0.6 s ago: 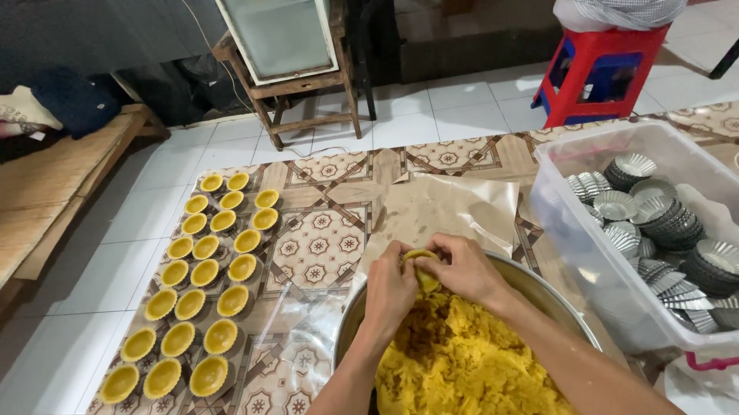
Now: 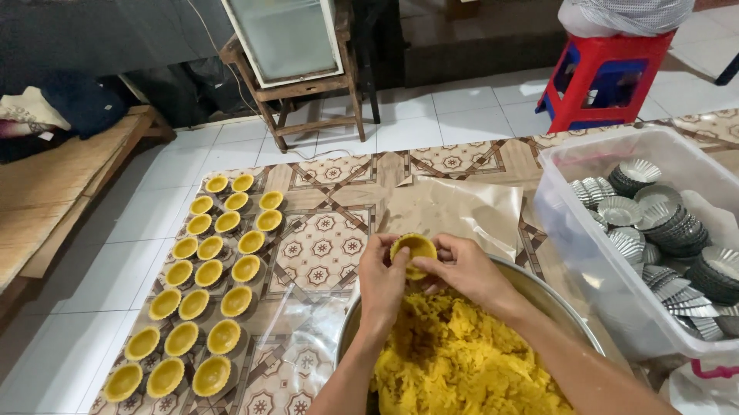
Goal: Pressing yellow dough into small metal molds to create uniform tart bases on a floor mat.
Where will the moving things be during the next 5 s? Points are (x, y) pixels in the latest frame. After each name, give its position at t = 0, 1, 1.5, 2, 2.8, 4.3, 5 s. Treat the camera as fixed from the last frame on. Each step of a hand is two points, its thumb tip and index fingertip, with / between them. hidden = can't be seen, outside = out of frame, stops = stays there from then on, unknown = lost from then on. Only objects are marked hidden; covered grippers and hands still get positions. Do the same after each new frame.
small metal tart mold lined with yellow dough: (413, 256) (421, 255) (434, 263) (435, 274) (431, 272) (434, 272) (428, 258)
left hand: (402, 249)/(400, 240) (426, 270)/(413, 241) (433, 266)/(436, 245) (426, 256)/(434, 254) (421, 263)/(426, 256) (421, 257)/(427, 260) (454, 282)/(422, 242)
right hand: (415, 261)/(419, 259) (444, 243)/(440, 248) (434, 251)/(436, 254) (433, 261)/(434, 273) (436, 263)/(433, 266) (436, 263)/(425, 264) (424, 264)/(422, 243)

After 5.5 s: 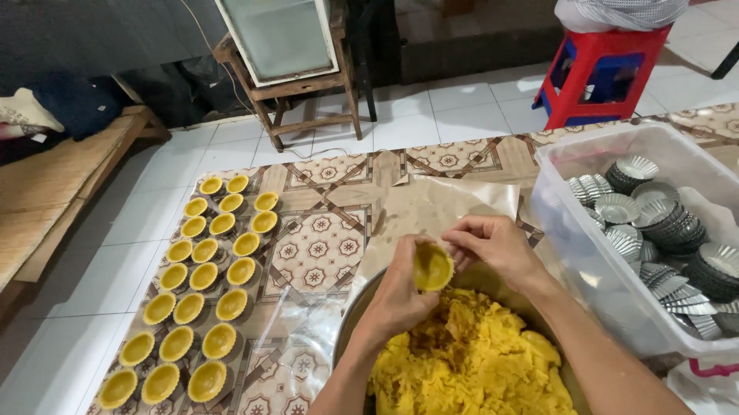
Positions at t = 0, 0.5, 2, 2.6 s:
small metal tart mold lined with yellow dough: (431, 265) (421, 257) (416, 255) (411, 243)
left hand: (428, 291)/(434, 243) (438, 281)/(419, 234) (441, 278)/(411, 233) (421, 258)/(408, 218)
right hand: (449, 234)/(444, 239) (438, 240)/(438, 254) (456, 258)/(447, 260) (464, 285)/(469, 294)

